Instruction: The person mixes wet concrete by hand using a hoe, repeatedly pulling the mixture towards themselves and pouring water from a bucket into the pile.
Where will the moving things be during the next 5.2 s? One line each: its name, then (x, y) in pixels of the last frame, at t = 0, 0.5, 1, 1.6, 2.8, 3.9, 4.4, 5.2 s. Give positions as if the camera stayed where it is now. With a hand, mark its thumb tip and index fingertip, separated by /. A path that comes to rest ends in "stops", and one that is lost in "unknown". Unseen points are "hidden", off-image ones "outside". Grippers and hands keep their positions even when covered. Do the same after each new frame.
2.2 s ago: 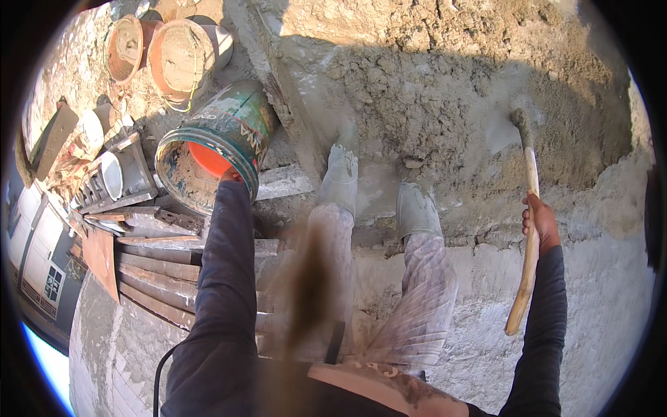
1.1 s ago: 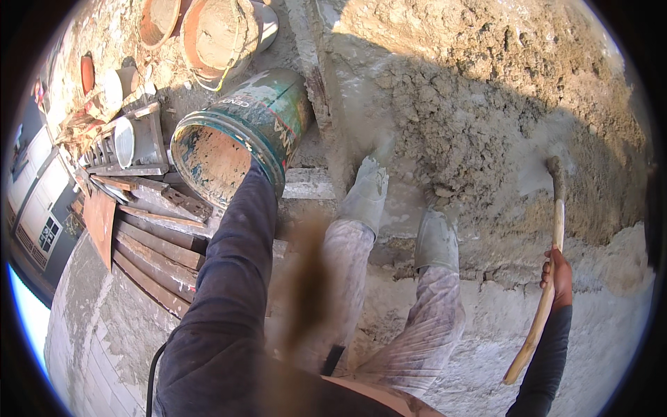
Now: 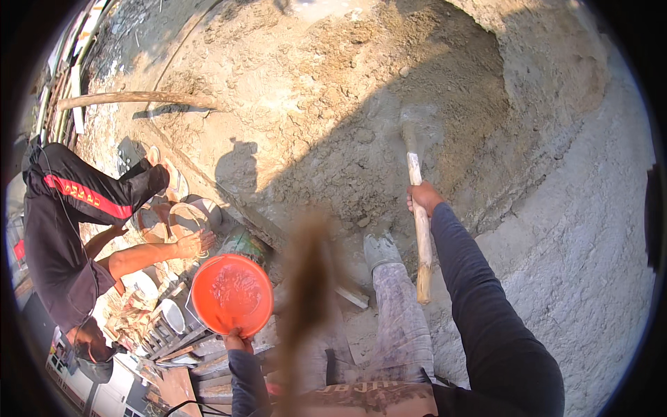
wooden-handled hoe: (419, 198) (402, 208) (402, 211) (437, 209) (391, 187) (356, 109) (438, 62) (475, 96)
small orange plastic bucket: (232, 295) (323, 131) (425, 45) (207, 238) (230, 327) hidden hidden hidden
left hand: (237, 328)/(227, 316) (301, 163)/(287, 138) (392, 70)/(418, 37) (195, 251)/(176, 238) (223, 339)/(222, 346) (335, 214)/(328, 216) (398, 140)/(383, 140) (406, 165)/(394, 159)
right hand: (405, 190)/(406, 193) (393, 223)/(396, 220) (395, 222)/(397, 221) (427, 225)/(427, 222) (389, 155)/(389, 167) (347, 111)/(356, 116) (430, 53)/(436, 60) (465, 88)/(469, 95)

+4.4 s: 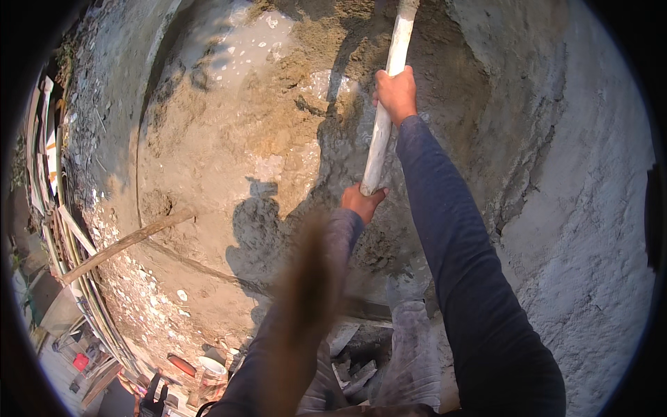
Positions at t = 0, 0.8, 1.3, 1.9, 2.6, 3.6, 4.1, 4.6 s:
wooden-handled hoe: (394, 78) (455, 99) (380, 236) (418, 182) (493, 183) (488, 228) (338, 282) (371, 184)
left hand: (386, 197)/(371, 197) (406, 217)/(392, 210) (348, 340)/(333, 332) (371, 287)/(357, 280) (440, 246)/(425, 233) (434, 290)/(422, 278) (288, 403)/(272, 387) (376, 291)/(364, 290)
right hand: (379, 74)/(391, 75) (440, 100)/(448, 102) (371, 252)/(376, 248) (405, 187)/(410, 189) (488, 167)/(485, 171) (476, 216)/(473, 221) (310, 304)/(316, 303) (367, 181)/(375, 181)

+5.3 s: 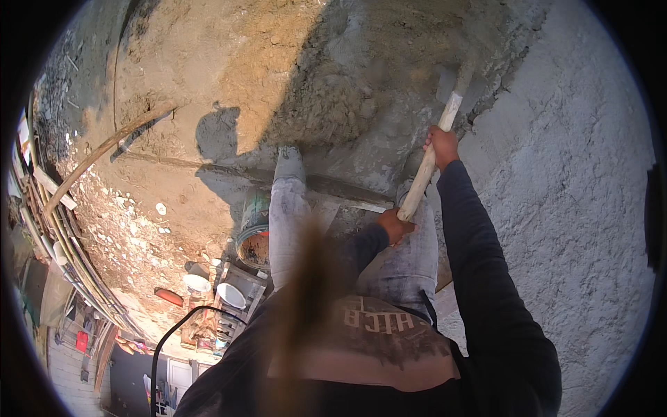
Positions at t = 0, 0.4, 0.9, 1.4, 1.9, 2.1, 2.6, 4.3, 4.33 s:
wooden-handled hoe: (440, 133) (393, 133) (277, 135) (402, 158) (359, 172) (361, 178) (321, 157) (285, 161) (302, 164)
left hand: (415, 227)/(407, 222) (367, 198)/(360, 196) (200, 271)/(192, 257) (350, 225)/(344, 223) (309, 232)/(305, 229) (312, 231)/(307, 228) (268, 212)/(257, 210) (199, 244)/(192, 218) (225, 241)/(219, 218)
right hand: (431, 127)/(430, 132) (386, 128)/(385, 131) (256, 132)/(259, 135) (389, 161)/(402, 163) (356, 172)/(368, 176) (354, 177)/(361, 181) (310, 146)/(311, 151) (284, 137)/(285, 143) (304, 145)/(304, 150)

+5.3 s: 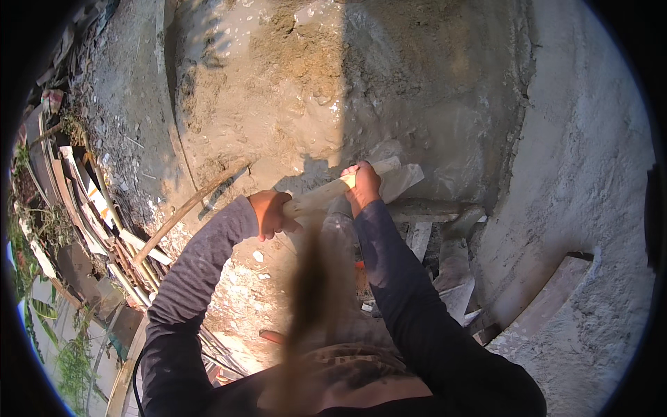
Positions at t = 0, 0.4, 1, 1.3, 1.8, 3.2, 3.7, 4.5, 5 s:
wooden-handled hoe: (354, 179) (331, 149) (450, 183) (405, 165) (260, 119) (355, 190) (365, 166) (330, 135) (370, 110)
left hand: (298, 233)/(286, 219) (264, 240)/(259, 221) (431, 218)/(424, 214) (370, 194)/(362, 184) (174, 183)/(175, 151) (316, 252)/(309, 224) (293, 235)/(295, 213) (299, 218)/(295, 213) (371, 258)/(359, 227)
right hand: (357, 162)/(356, 164) (329, 137)/(330, 143) (454, 171)/(452, 173) (404, 153)/(403, 154) (296, 96)/(294, 98) (363, 171)/(362, 175) (367, 154)/(366, 158) (322, 137)/(348, 136) (379, 112)/(387, 112)

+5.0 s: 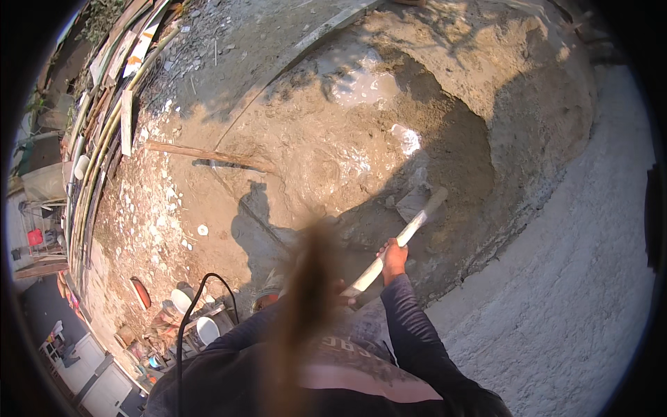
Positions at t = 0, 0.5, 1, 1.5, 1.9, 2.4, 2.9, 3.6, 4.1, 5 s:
wooden-handled hoe: (400, 240) (502, 287) (499, 288) (470, 294) (419, 343) (451, 336) (480, 327) (570, 246) (527, 245) (475, 211)
left hand: (355, 299)/(353, 282) (183, 325)/(185, 319) (360, 337)/(355, 335) outside outside outside outside (512, 296)/(504, 284) (464, 300)/(458, 291) (426, 271)/(420, 265)
right hand: (399, 240)/(401, 243) (496, 292)/(498, 294) (487, 286)/(487, 288) (463, 277)/(463, 279) (423, 333)/(423, 335) (400, 368)/(400, 369) (467, 317)/(466, 318) (541, 225)/(540, 225) (518, 228)/(517, 229) (461, 207)/(462, 207)

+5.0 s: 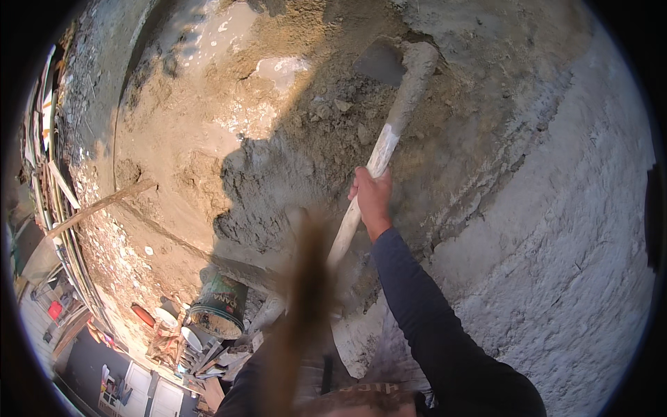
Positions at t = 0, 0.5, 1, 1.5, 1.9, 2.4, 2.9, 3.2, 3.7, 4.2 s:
wooden-handled hoe: (375, 169) (342, 157) (350, 130) (299, 133) (206, 180) (326, 387) (362, 364) (282, 396) (197, 380) (197, 380)
small orange plastic bucket: (215, 310) (215, 310) (215, 310) (215, 310) (215, 310) (215, 310) (215, 310) (215, 310) (220, 295) (226, 287)
left hand: (327, 272)/(319, 262) (334, 267)/(326, 261) (309, 234)/(301, 223) (270, 243)/(265, 235) (215, 260)/(211, 249) (250, 328)/(251, 313) (273, 366)/(275, 365) (242, 346)/(239, 344) (208, 295)/(209, 295) (219, 294)/(220, 295)
right hand: (349, 163)/(357, 161) (330, 149)/(336, 149) (360, 111)/(361, 116) (311, 124)/(318, 125) (260, 137)/(263, 141) (424, 219)/(428, 221) (442, 263)/(446, 249) (362, 301)/(361, 281) (267, 334)/(266, 323) (237, 317)/(235, 312)

